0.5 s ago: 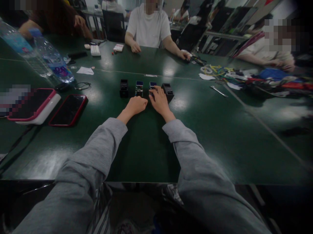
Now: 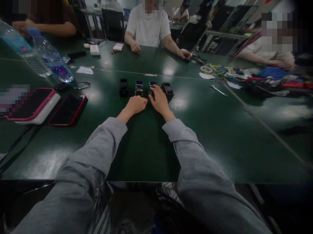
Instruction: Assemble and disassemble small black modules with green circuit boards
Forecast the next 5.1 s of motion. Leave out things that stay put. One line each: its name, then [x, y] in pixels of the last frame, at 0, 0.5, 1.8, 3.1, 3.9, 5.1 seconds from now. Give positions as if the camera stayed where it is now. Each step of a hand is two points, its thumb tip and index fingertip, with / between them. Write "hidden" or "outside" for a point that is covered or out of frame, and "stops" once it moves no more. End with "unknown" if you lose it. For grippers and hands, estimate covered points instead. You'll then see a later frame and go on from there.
right hand: [151, 96]/[149, 88] [151, 96]/[149, 88] [165, 90]/[166, 85] [164, 94]/[165, 86] [170, 89]/[169, 88] [167, 86]/[172, 87]

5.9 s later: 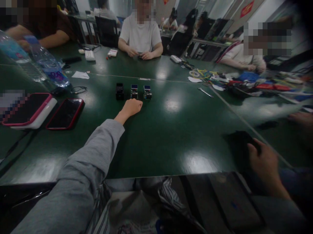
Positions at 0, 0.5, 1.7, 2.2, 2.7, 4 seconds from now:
green circuit board with display: [148, 92] [148, 92] [150, 96] [152, 98] stops
left hand: [140, 104]/[140, 109] [140, 104]/[140, 109] [140, 104]/[141, 107] [140, 104]/[141, 107] [140, 104]/[141, 108] [138, 96]/[140, 92]

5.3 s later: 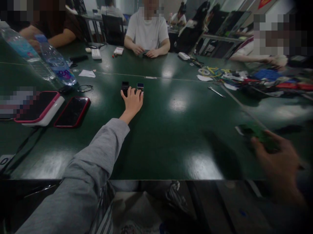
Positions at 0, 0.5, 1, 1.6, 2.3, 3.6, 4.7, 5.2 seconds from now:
black plastic module case: [269, 152] [269, 152] [243, 140] [151, 105] [152, 105] [152, 106] [157, 101] [157, 101]
green circuit board with display: hidden hidden [250, 133] [150, 102] [150, 103] [150, 103] [157, 98] [157, 98]

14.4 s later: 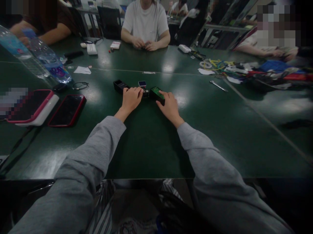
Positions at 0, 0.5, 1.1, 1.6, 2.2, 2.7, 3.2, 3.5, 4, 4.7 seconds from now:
green circuit board with display: [144, 88] [145, 90] [152, 98] [152, 97] [153, 98] [206, 134] [245, 138] [278, 142] stops
black plastic module case: [121, 87] [126, 90] [126, 90] [126, 90] [126, 90] [126, 90] [126, 90] [129, 92] [138, 101] [139, 103]
left hand: [142, 90]/[144, 92] [145, 92]/[145, 95] [144, 89]/[143, 95] [146, 91]/[144, 96] [146, 92]/[144, 96] [146, 92]/[144, 97] [148, 98]/[146, 103] [143, 92]/[144, 100] [113, 79]/[124, 88] [131, 83]/[133, 93]
right hand: [159, 102]/[159, 92] [150, 106]/[145, 99] [158, 97]/[155, 93] [153, 104]/[151, 94] [152, 105]/[150, 94] [205, 141]/[207, 126] unknown

